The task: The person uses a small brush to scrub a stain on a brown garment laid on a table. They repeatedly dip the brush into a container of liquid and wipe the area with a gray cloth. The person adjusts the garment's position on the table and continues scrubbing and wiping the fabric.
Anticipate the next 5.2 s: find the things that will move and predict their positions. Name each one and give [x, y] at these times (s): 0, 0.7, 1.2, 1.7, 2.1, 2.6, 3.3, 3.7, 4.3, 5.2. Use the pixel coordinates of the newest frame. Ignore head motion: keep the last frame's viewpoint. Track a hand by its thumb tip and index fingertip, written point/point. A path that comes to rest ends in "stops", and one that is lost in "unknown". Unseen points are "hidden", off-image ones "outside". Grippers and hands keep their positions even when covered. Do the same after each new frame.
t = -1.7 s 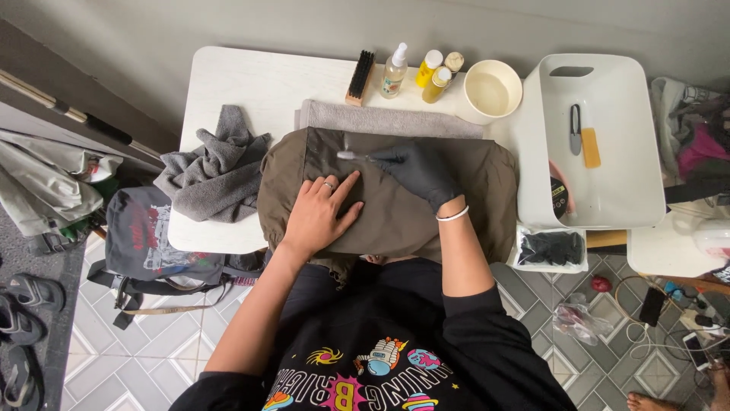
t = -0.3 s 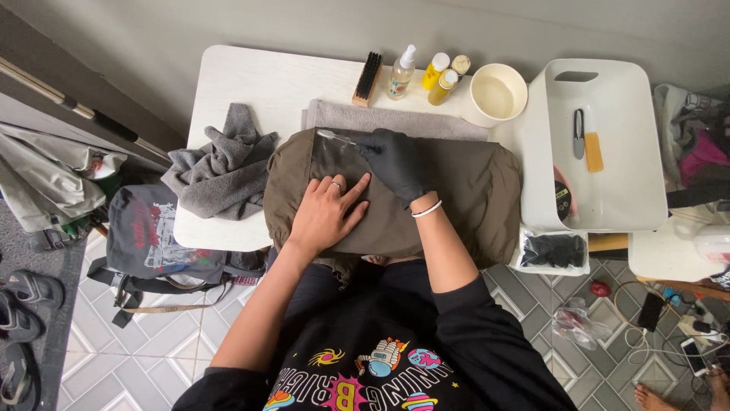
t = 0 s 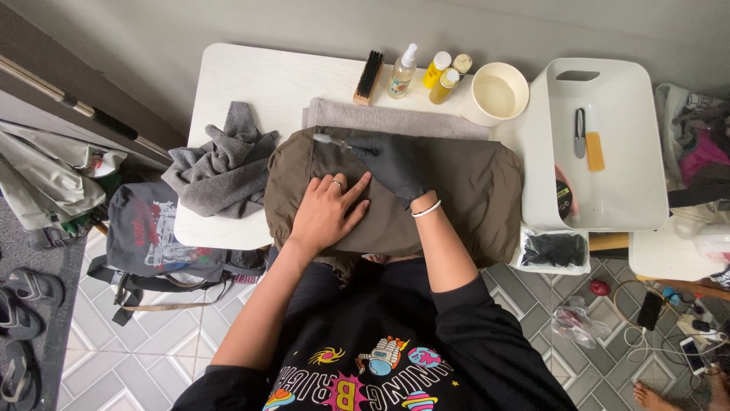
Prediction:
small toothbrush: [341, 144] [375, 159] [377, 153] [376, 159] [388, 141] [390, 132] [392, 136] [401, 125] [400, 128] [489, 100]
crumpled gray cloth: [221, 170] [221, 170] [221, 170] [221, 170] [221, 170] [217, 167] [271, 154] [269, 148] [240, 155] [240, 161]
left hand: [367, 204]/[371, 175] [367, 203]/[372, 175] [366, 203]/[372, 176] [366, 204]/[370, 173] [365, 203]/[367, 173] [229, 140]/[219, 136] [335, 143]/[330, 139] [327, 116]/[325, 113] [285, 127]/[279, 118] [372, 199]/[369, 184]
right hand: [350, 148]/[345, 139] [386, 161]/[380, 154] [388, 154]/[384, 148] [384, 162]/[380, 154] [390, 144]/[389, 133] [399, 147]/[396, 131] [401, 150]/[397, 135] [411, 145]/[406, 129] [410, 146]/[407, 129] [495, 102]/[493, 101]

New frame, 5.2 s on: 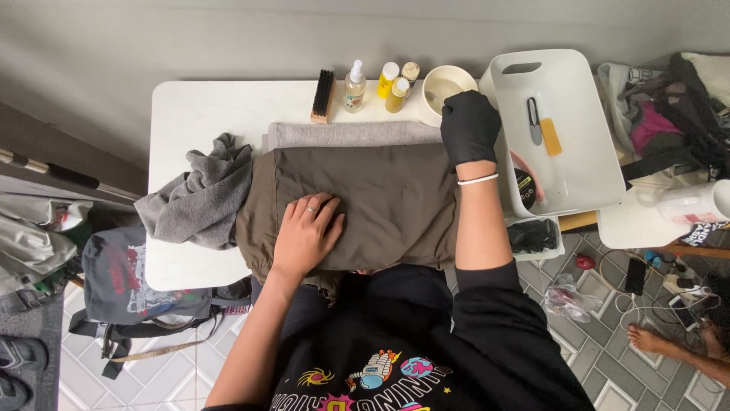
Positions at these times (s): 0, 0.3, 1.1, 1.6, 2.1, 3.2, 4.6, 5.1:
small toothbrush: [443, 103] [446, 101] [444, 115] [360, 168] [352, 186] [360, 177] [338, 181] [344, 170]
right hand: [448, 104]/[446, 103] [458, 102]/[455, 110] [456, 115]/[454, 123] [379, 175]/[369, 173] [362, 189]/[355, 185] [368, 180]/[366, 177] [348, 182]/[345, 180] [352, 176]/[349, 171]

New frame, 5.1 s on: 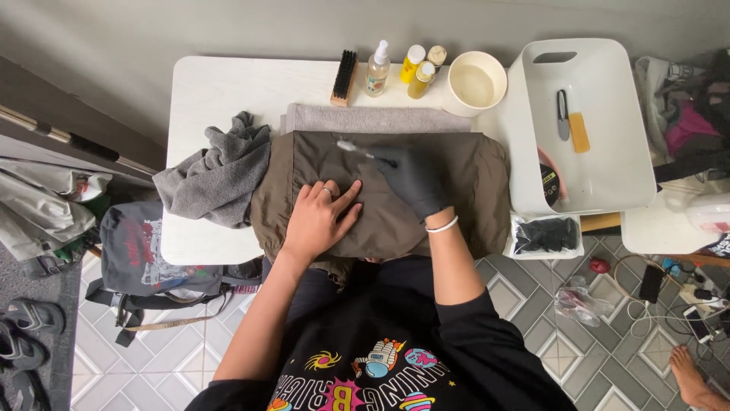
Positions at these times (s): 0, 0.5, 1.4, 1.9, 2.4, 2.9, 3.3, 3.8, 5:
small toothbrush: [364, 153] [387, 150] [385, 166] [395, 145] [369, 158] [353, 149] [382, 125] [406, 116] [412, 121]
crumpled gray cloth: [217, 178] [217, 178] [217, 178] [217, 178] [217, 178] [217, 178] [217, 178] [211, 154] [299, 163]
left hand: [358, 206]/[360, 185] [358, 205]/[358, 184] [361, 208]/[366, 183] [361, 209]/[367, 184] [360, 210]/[368, 183] [360, 209]/[367, 184] [337, 194]/[340, 170] [210, 137]/[201, 125] [374, 169]/[374, 147]
right hand: [373, 159]/[369, 154] [394, 153]/[391, 150] [398, 170]/[392, 163] [403, 148]/[401, 142] [377, 156]/[379, 164] [353, 155]/[362, 150] [390, 143]/[389, 123] [411, 143]/[412, 126] [415, 144]/[417, 128]

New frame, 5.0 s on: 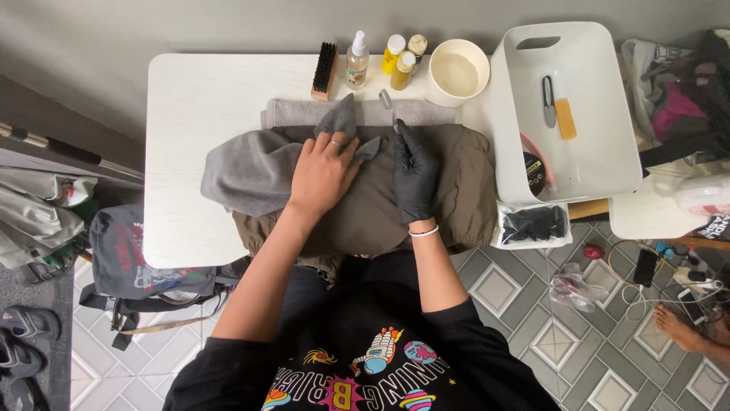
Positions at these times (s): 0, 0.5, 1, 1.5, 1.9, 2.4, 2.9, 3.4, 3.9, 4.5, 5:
small toothbrush: [392, 115] [398, 114] [463, 77] [463, 78] [439, 107] [377, 163] [386, 164] [386, 164] [367, 169] [371, 154] [375, 143]
crumpled gray cloth: [279, 163] [193, 169] [209, 173] stops
left hand: [357, 166]/[356, 144] [229, 142]/[213, 133] [299, 180]/[275, 157] [295, 186]/[287, 170] [379, 215]/[379, 190] [369, 210]/[368, 191] stops
right hand: [397, 139]/[397, 122] [404, 139]/[402, 121] [468, 89]/[471, 78] [480, 92]/[477, 110] [449, 133]/[447, 115] [390, 183]/[388, 169] [397, 179]/[395, 169] [397, 180]/[396, 166] [375, 180]/[371, 169] [383, 166]/[378, 162] [384, 158]/[381, 144]

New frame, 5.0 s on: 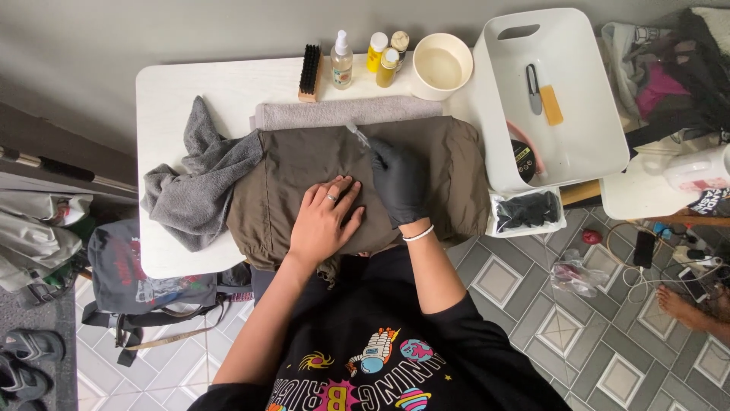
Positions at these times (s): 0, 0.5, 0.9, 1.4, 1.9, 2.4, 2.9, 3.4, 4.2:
small toothbrush: [364, 139] [372, 163] [367, 174] [380, 164] [387, 165] [389, 161] [388, 170] [397, 155] [387, 147]
left hand: [361, 209]/[359, 188] [361, 208]/[359, 187] [361, 208]/[357, 188] [362, 209]/[364, 184] [360, 211]/[369, 185] [374, 211]/[376, 182] [378, 212]/[383, 179] [380, 212]/[393, 182] [381, 211]/[392, 182]
right hand: [374, 153]/[370, 140] [384, 169]/[379, 161] [380, 181]/[372, 170] [392, 174]/[387, 163] [399, 170]/[394, 163] [403, 169]/[397, 159] [401, 172]/[397, 163] [409, 164]/[404, 154] [401, 151]/[404, 173]

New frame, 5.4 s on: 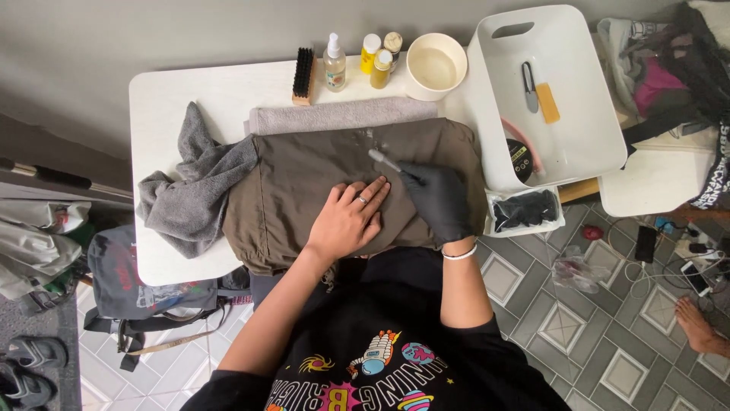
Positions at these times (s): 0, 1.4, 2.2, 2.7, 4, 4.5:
small toothbrush: [391, 164] [395, 174] [416, 121] [407, 125] [433, 94] [430, 79]
crumpled gray cloth: [195, 186] [195, 186] [317, 167] [297, 160] [231, 167] [230, 164]
left hand: [377, 215]/[388, 185] [354, 198]/[360, 182] [372, 169]/[377, 154] [338, 146]/[334, 146] [262, 152]/[241, 142] [261, 158]/[243, 138]
right hand: [401, 172]/[395, 162] [409, 181]/[402, 170] [419, 147]/[421, 130] [409, 145]/[410, 128] [437, 120]/[439, 103] [440, 79]/[436, 87]

